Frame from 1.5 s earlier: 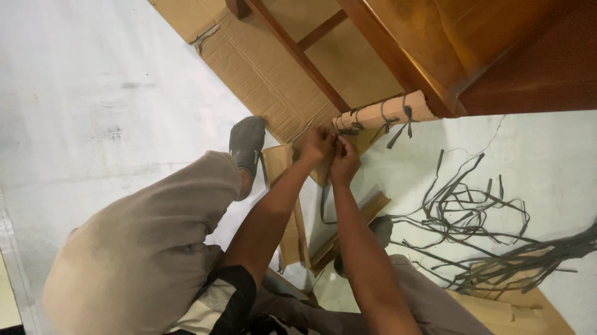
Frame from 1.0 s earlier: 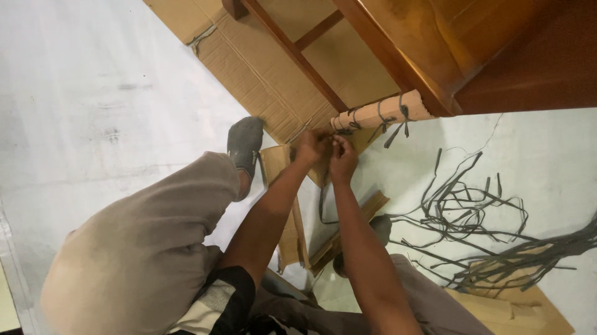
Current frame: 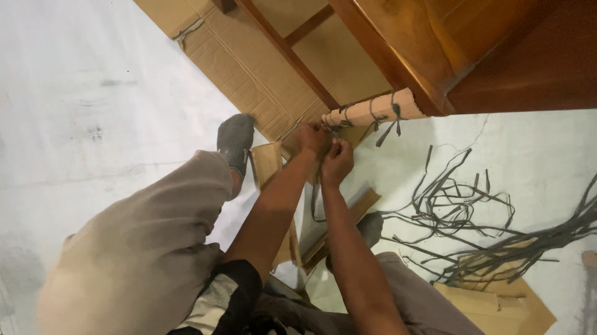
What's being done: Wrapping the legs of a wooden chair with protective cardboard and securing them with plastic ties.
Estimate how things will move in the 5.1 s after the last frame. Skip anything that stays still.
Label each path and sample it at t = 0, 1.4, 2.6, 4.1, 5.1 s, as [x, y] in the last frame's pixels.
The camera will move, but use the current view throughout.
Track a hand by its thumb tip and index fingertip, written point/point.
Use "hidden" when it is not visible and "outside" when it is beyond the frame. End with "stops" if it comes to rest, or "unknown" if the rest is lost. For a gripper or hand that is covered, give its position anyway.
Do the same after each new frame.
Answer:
wooden chair: [427, 37] [469, 18] [476, 19] [460, 27] [464, 71]
large flat cardboard sheet: [263, 73] [263, 73] [340, 92] [333, 98] [327, 101]
black plastic tie: [327, 128] [411, 137] stops
left hand: [324, 129]/[324, 130] outside outside [268, 43]/[289, 40] [287, 110]/[240, 85]
right hand: [337, 141]/[336, 142] [577, 98]/outside outside outside [525, 159]/[521, 158]

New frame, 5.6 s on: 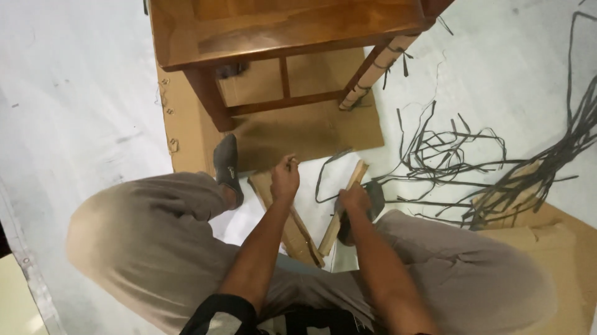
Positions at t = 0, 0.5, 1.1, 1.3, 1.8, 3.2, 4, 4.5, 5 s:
narrow folded cardboard strip: [342, 208] [355, 153] [324, 133] [309, 122] [295, 113] [294, 101] stops
black plastic tie: hidden hidden hidden hidden hidden hidden hidden [421, 171] [412, 155]
left hand: [294, 162]/[295, 158] [331, 163]/[328, 163] [296, 145]/[295, 135] [284, 131]/[285, 122] [277, 124]/[278, 111] [320, 161]/[324, 154] [338, 192]/[342, 184] [338, 193]/[342, 187] [338, 195]/[342, 189]
right hand: [341, 191]/[352, 190] [364, 141]/[368, 132] [331, 129]/[337, 132] [321, 119]/[327, 122] [311, 111]/[312, 115] [366, 170]/[358, 173] [393, 169]/[395, 167] [414, 180]/[419, 178] [412, 161]/[409, 163]

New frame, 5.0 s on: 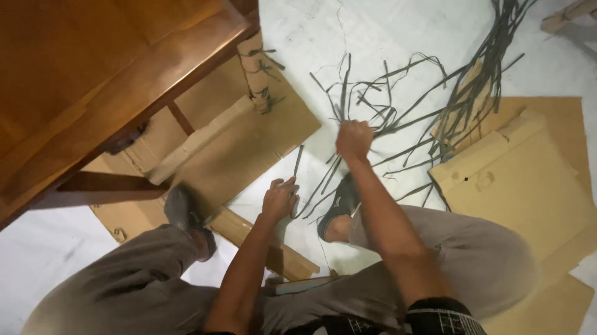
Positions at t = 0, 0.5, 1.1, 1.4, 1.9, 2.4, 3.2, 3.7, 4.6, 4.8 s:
black plastic tie: [345, 123] [317, 143] [319, 132] [296, 137] [293, 131] [278, 150] [271, 147] [264, 125] [254, 131] [256, 135]
left hand: [296, 198]/[298, 189] [293, 199]/[295, 189] [293, 195]/[294, 186] [293, 154]/[288, 144] [291, 148]/[293, 145] [259, 142]/[267, 141] [243, 159]/[252, 160] [240, 120]/[233, 101] [241, 134]/[239, 129] [255, 136]/[246, 130]
right hand: [348, 128]/[346, 132] [317, 143]/[321, 137] [319, 122]/[321, 123] [298, 128]/[304, 124] [299, 109]/[301, 114] [282, 147]/[286, 154] [293, 127]/[290, 125] [284, 125]/[284, 126] [256, 122]/[254, 124] [254, 115]/[255, 119]

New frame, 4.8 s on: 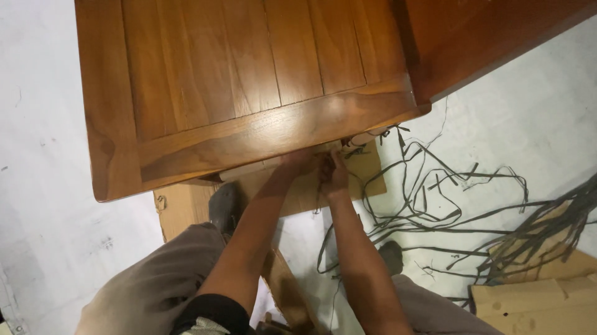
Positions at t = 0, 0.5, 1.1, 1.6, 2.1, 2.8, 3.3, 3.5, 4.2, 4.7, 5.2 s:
black plastic tie: [322, 166] [321, 166] [323, 159] [333, 159] [328, 159] stops
left hand: [320, 165]/[312, 154] [325, 149]/[332, 134] [326, 147]/[329, 134] [326, 143]/[326, 134] [324, 144]/[328, 135] [322, 150]/[323, 143] [320, 149]/[320, 140] [320, 148]/[319, 140] [317, 145]/[315, 139] [314, 145]/[311, 140] [314, 145]/[319, 142]
right hand: [333, 149]/[330, 152] [330, 146]/[326, 155] [328, 162]/[325, 161] [334, 162]/[334, 160] [339, 134]/[335, 135] [340, 145]/[334, 146] [326, 160]/[329, 160] [316, 170]/[322, 176] [329, 168]/[320, 168] [328, 171]/[328, 170] [334, 165]/[336, 162]

